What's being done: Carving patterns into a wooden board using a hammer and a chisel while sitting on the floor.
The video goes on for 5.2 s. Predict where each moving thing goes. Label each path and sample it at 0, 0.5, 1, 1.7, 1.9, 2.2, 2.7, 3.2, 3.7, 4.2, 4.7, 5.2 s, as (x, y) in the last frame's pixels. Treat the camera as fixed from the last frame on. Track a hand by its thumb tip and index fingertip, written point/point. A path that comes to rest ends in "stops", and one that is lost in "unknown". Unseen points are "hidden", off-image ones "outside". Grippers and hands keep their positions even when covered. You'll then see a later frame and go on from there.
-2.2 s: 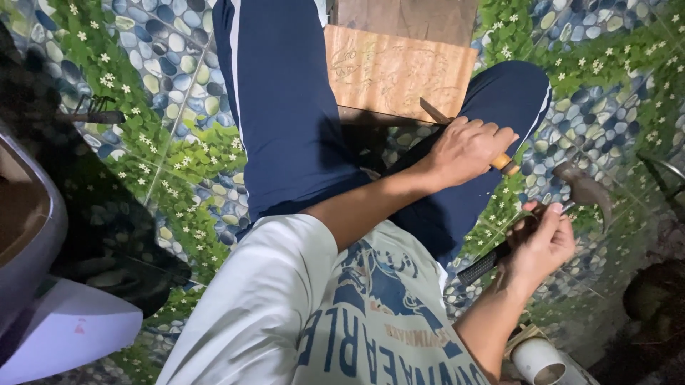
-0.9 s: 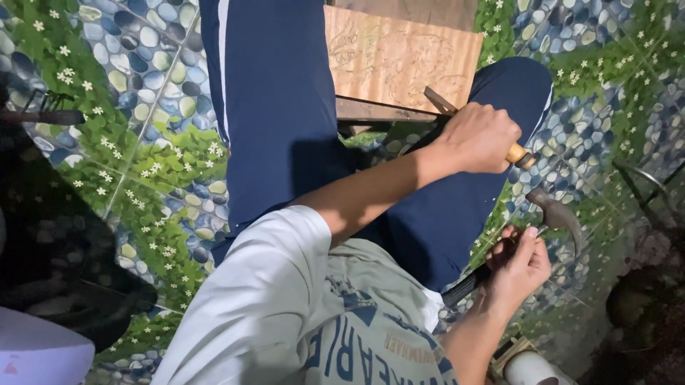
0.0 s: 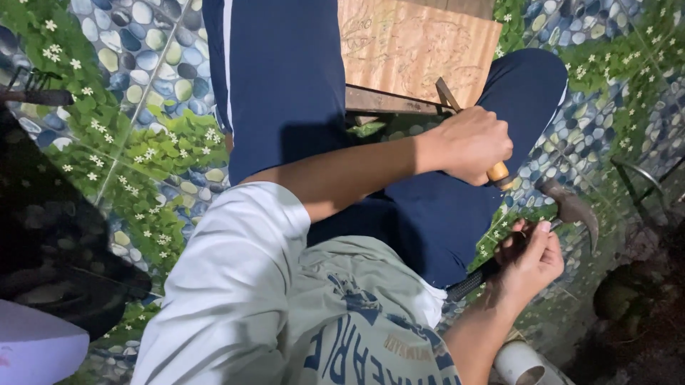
wooden-handled chisel: (474, 134) (474, 135) (470, 138) (465, 140) (467, 138) (464, 140) (462, 139) (460, 138) (455, 139) stops
claw hammer with black grip: (530, 238) (516, 248) (508, 263) (516, 248) (519, 256) (520, 260) (532, 270) (538, 261) (536, 249) stops
left hand: (482, 164)/(483, 161) (479, 166)/(481, 162) (474, 168)/(474, 166) (468, 177)/(473, 169) (467, 171)/(474, 167) (462, 172)/(468, 168) (459, 171)/(463, 168) (457, 172)/(464, 167) (450, 174)/(457, 169) (450, 181)/(463, 175) (456, 180)/(461, 173) (461, 180)/(463, 173)
right hand: (546, 224)/(525, 241) (520, 241)/(496, 250) (495, 261)/(499, 274) (498, 241)/(502, 230) (505, 264)/(508, 241) (508, 270)/(506, 247) (523, 278)/(512, 256) (525, 273)/(521, 246) (519, 261)/(522, 237) stops

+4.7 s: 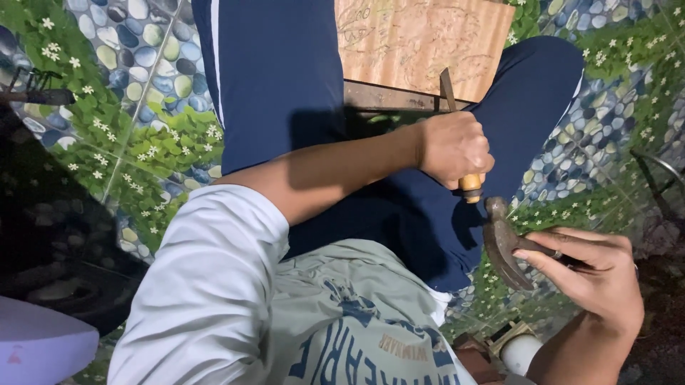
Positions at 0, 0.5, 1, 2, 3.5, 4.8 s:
right hand: (524, 261)/(530, 238) (523, 261)/(529, 236) (522, 261)/(525, 237) (519, 262)/(524, 241) (517, 274)/(520, 254) (526, 264)/(533, 239)

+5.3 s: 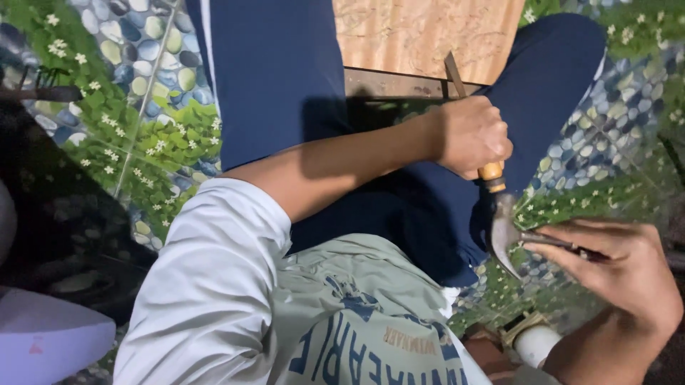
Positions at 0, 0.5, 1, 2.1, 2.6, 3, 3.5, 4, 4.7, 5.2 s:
wooden-handled chisel: (473, 122) (471, 123) (472, 121) (431, 6) (421, 9) (413, 11) (402, 15) (403, 16) (407, 15) (420, 21)
claw hammer with black grip: (554, 245) (550, 245) (554, 255) (594, 249) (590, 249) (586, 246) (588, 247) (585, 245) (582, 241) (639, 207)
left hand: (478, 158)/(478, 157) (478, 156)/(474, 156) (477, 159)/(479, 157) outside unknown
right hand: (538, 258)/(542, 232) (533, 258)/(533, 232) (533, 266)/(533, 241) (584, 239)/(573, 247) (582, 235)/(572, 230) (578, 236)/(567, 247) (581, 244)/(566, 255) (575, 235)/(559, 250) (573, 237)/(558, 250) (622, 205)/(610, 208)

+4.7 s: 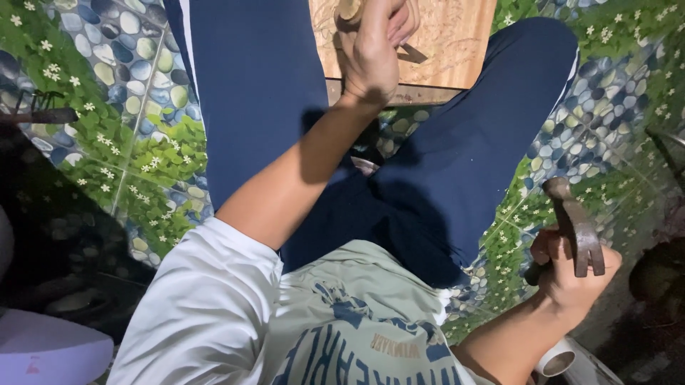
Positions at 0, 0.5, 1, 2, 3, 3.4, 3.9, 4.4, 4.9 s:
wooden-handled chisel: (379, 33) (392, 38) (404, 53) (413, 60) (413, 50) (411, 56) (412, 46) (390, 37) (456, 111)
claw hammer with black grip: (568, 240) (615, 204) outside (462, 84) (491, 58) (512, 67) (614, 176) (556, 230) (554, 231)
left hand: outside/(380, 40) outside/(391, 50) (442, 33)/(407, 64) (398, 40)/(420, 39) (442, 72)/(445, 81) (457, 37)/(458, 36) (458, 13)/(414, 57) (421, 9)/(394, 57) (483, 98)/(465, 133)
right hand: (559, 236)/(546, 250) (599, 202)/(590, 206) outside/(667, 108) (451, 98)/(461, 82) (479, 78)/(539, 138) (504, 75)/(506, 86) (611, 173)/(581, 175) (561, 225)/(542, 221) (558, 224)/(539, 221)

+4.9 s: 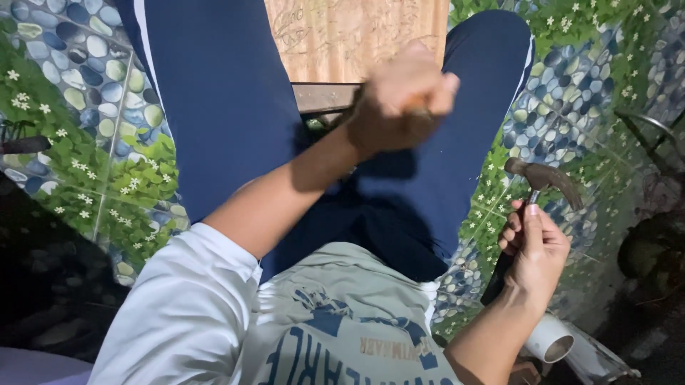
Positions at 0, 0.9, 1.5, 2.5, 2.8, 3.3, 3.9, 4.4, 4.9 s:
wooden-handled chisel: (413, 102) (406, 123) stops
claw hammer with black grip: (529, 214) (531, 224) (523, 223) (504, 211) (482, 249) (475, 247) (483, 260) (481, 249) (486, 257)
left hand: (436, 87)/(425, 122) (452, 134)/(423, 153) (455, 131)/(425, 146) (458, 136)/(428, 145) stops
right hand: (531, 206)/(513, 205) (537, 218)/(516, 218) (526, 217)/(510, 215) (501, 211)/(488, 215) (477, 242)/(475, 244) (458, 246)/(462, 230) (461, 257)/(459, 237) stops

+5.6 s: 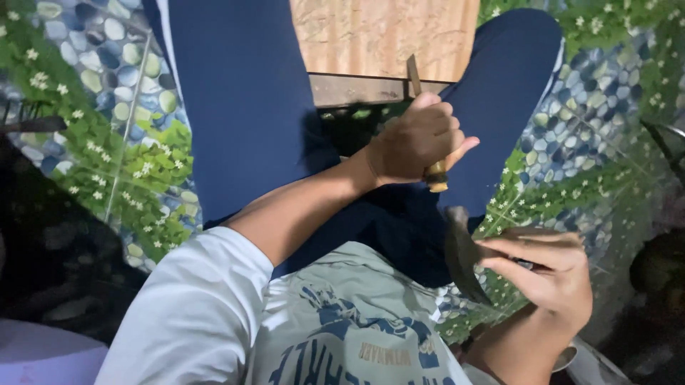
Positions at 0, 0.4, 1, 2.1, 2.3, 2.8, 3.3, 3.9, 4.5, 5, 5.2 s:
wooden-handled chisel: (425, 124) (425, 122) (323, 21) (349, 26) (347, 26) (360, 22) (359, 19) (359, 22) (359, 28) outside outside
claw hammer with black grip: (500, 258) (503, 258) (518, 253) (522, 244) (523, 242) (571, 195) (602, 157) (621, 131) outside outside outside
left hand: (476, 140)/(447, 149) (476, 139)/(448, 146) outside/(305, 26) outside/(337, 25) outside/(339, 26) outside/(355, 25) outside/(365, 34) outside/(366, 31) outside/(391, 45) outside outside/(446, 7)
right hand: (477, 257)/(480, 233) (481, 263)/(492, 243) (512, 249)/(519, 234) (512, 243)/(522, 225) (512, 242)/(523, 223) (559, 195)/(557, 201) (589, 156)/(596, 133) (610, 131)/(632, 122) outside outside outside

